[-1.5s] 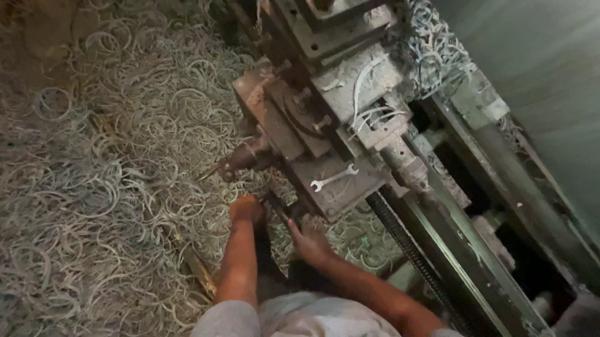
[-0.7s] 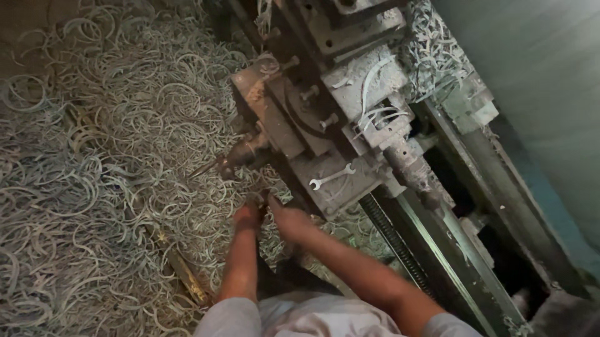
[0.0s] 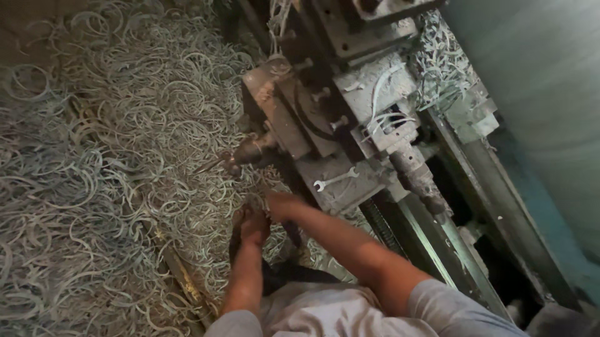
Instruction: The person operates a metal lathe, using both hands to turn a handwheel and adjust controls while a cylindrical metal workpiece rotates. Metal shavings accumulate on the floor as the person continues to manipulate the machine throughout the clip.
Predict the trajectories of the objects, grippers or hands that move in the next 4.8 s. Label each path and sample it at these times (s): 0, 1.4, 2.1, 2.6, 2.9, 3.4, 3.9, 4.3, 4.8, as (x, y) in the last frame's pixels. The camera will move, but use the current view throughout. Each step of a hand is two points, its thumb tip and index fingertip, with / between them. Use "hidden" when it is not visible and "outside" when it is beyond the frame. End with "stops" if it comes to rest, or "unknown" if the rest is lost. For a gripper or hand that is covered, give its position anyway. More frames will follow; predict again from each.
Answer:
left hand: (272, 215)/(263, 208) (287, 238)/(278, 237) (292, 245)/(286, 240) (291, 240)/(287, 235) (284, 237)/(282, 234) (281, 238)/(278, 239) (277, 228)/(276, 231) (274, 223)/(272, 225) (271, 222)/(268, 221)
right hand: (273, 217)/(267, 194) (267, 195)/(268, 189) (299, 229)/(290, 205) (292, 217)/(284, 194) (281, 207)/(275, 189) (273, 206)/(273, 195) (273, 203)/(273, 198) (271, 204)/(274, 200) (291, 229)/(290, 206)

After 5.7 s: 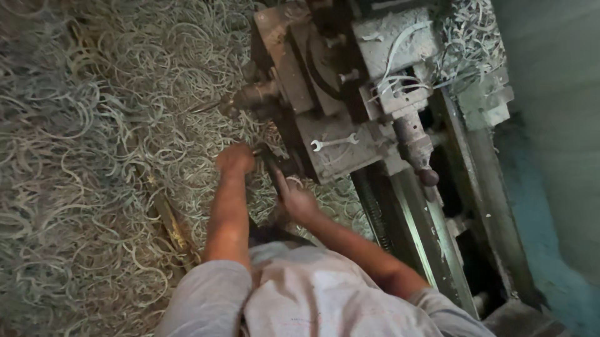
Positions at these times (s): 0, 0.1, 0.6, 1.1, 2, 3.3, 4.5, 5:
left hand: (247, 160)/(244, 155) (248, 159)/(245, 156) (251, 161)/(244, 155) (251, 157)/(243, 155) (254, 162)/(245, 161) (269, 194)/(261, 193) (273, 200)/(268, 198) (273, 200)/(268, 196)
right hand: (279, 199)/(282, 170) (279, 203)/(285, 177) (278, 208)/(286, 181) (282, 201)/(279, 172) (273, 180)/(267, 144) (257, 149)/(260, 146) (284, 188)/(281, 162) (277, 178)/(274, 147)

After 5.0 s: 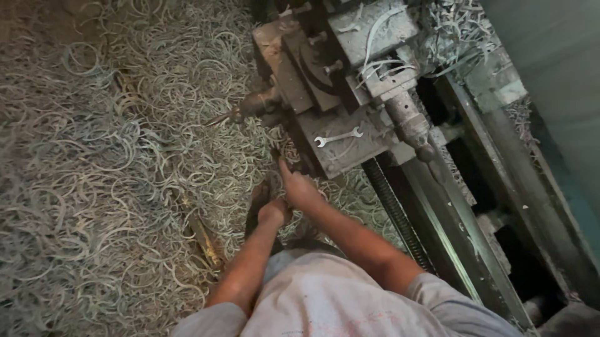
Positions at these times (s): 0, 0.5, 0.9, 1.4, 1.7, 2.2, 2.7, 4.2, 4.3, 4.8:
dark metal lathe handwheel: (286, 174) (289, 181) (291, 184) (290, 186) (286, 171) (284, 178) (285, 180) stops
left hand: (290, 209)/(286, 206) (279, 198)/(275, 199) (271, 187)/(270, 186) (265, 178)/(264, 181) (262, 169)/(260, 169) (259, 164)/(258, 162) (259, 164)/(257, 163) (274, 182)/(263, 173) (275, 184)/(261, 169) (283, 191)/(275, 195)
right hand: (289, 186)/(284, 157) (273, 168)/(273, 155) (272, 167)/(276, 165) (268, 153)/(273, 150) (279, 172)/(283, 157) (301, 205)/(297, 183) (299, 209)/(298, 189) (266, 171)/(267, 150) (266, 172)/(271, 159) (270, 162)/(275, 159)

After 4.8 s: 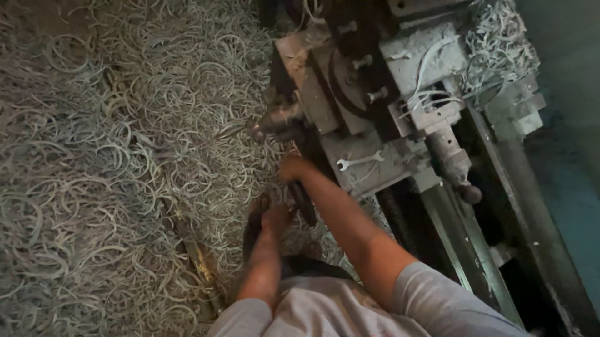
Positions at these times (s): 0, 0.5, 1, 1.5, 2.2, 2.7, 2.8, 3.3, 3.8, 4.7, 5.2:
dark metal lathe handwheel: (301, 198) (302, 193) (298, 184) (302, 186) (301, 187) (303, 195) (303, 196) (300, 195) (297, 190) (293, 188) (291, 186)
left hand: (296, 208)/(286, 211) (294, 215)/(290, 213) (298, 218)/(291, 210) (304, 223)/(294, 203) (295, 209)/(290, 205) (291, 209)/(286, 206) (286, 198)/(283, 201) (272, 179)/(269, 184) (266, 173)/(265, 172) (269, 179)/(263, 178) (281, 184)/(270, 187)
right hand: (283, 177)/(287, 173) (287, 162)/(291, 164) (302, 193)/(304, 168) (306, 200)/(304, 173) (295, 179)/(294, 165) (291, 183)/(290, 173) (287, 178)/(287, 172) (282, 164)/(285, 162) (312, 220)/(306, 193) (303, 215)/(298, 183) (295, 190)/(286, 160)

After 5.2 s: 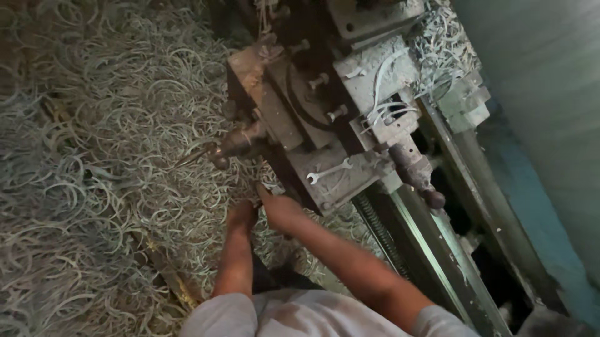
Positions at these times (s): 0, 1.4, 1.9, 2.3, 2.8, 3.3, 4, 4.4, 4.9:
left hand: (261, 203)/(250, 207) (274, 230)/(267, 223) (282, 239)/(273, 227) (281, 232)/(270, 223) (269, 225)/(261, 224) (263, 217)/(257, 217) (246, 203)/(244, 203) (240, 192)/(237, 192) (244, 191)/(235, 189)
right hand: (274, 213)/(261, 184) (259, 183)/(261, 177) (282, 224)/(274, 198) (279, 218)/(267, 186) (263, 198)/(258, 179) (259, 192)/(258, 185) (273, 216)/(275, 197) (290, 238)/(285, 216) (282, 240)/(279, 219)

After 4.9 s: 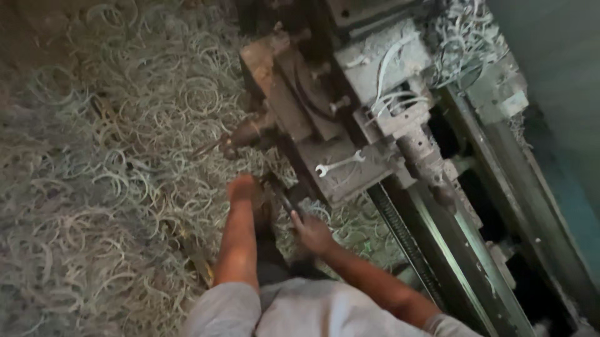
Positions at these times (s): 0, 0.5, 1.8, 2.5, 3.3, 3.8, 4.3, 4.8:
left hand: (258, 184)/(251, 182) (261, 189)/(255, 188) (275, 211)/(268, 212) (286, 222)/(273, 217) (298, 217)/(287, 194) (297, 226)/(290, 211) (289, 229)/(289, 218) (292, 227)/(282, 214)
right hand: (294, 232)/(291, 211) (290, 224)/(281, 197) (267, 195)/(268, 185) (260, 183)/(260, 178) (288, 205)/(283, 177) (289, 215)/(283, 190) (285, 206)/(279, 178) (279, 198)/(275, 176)

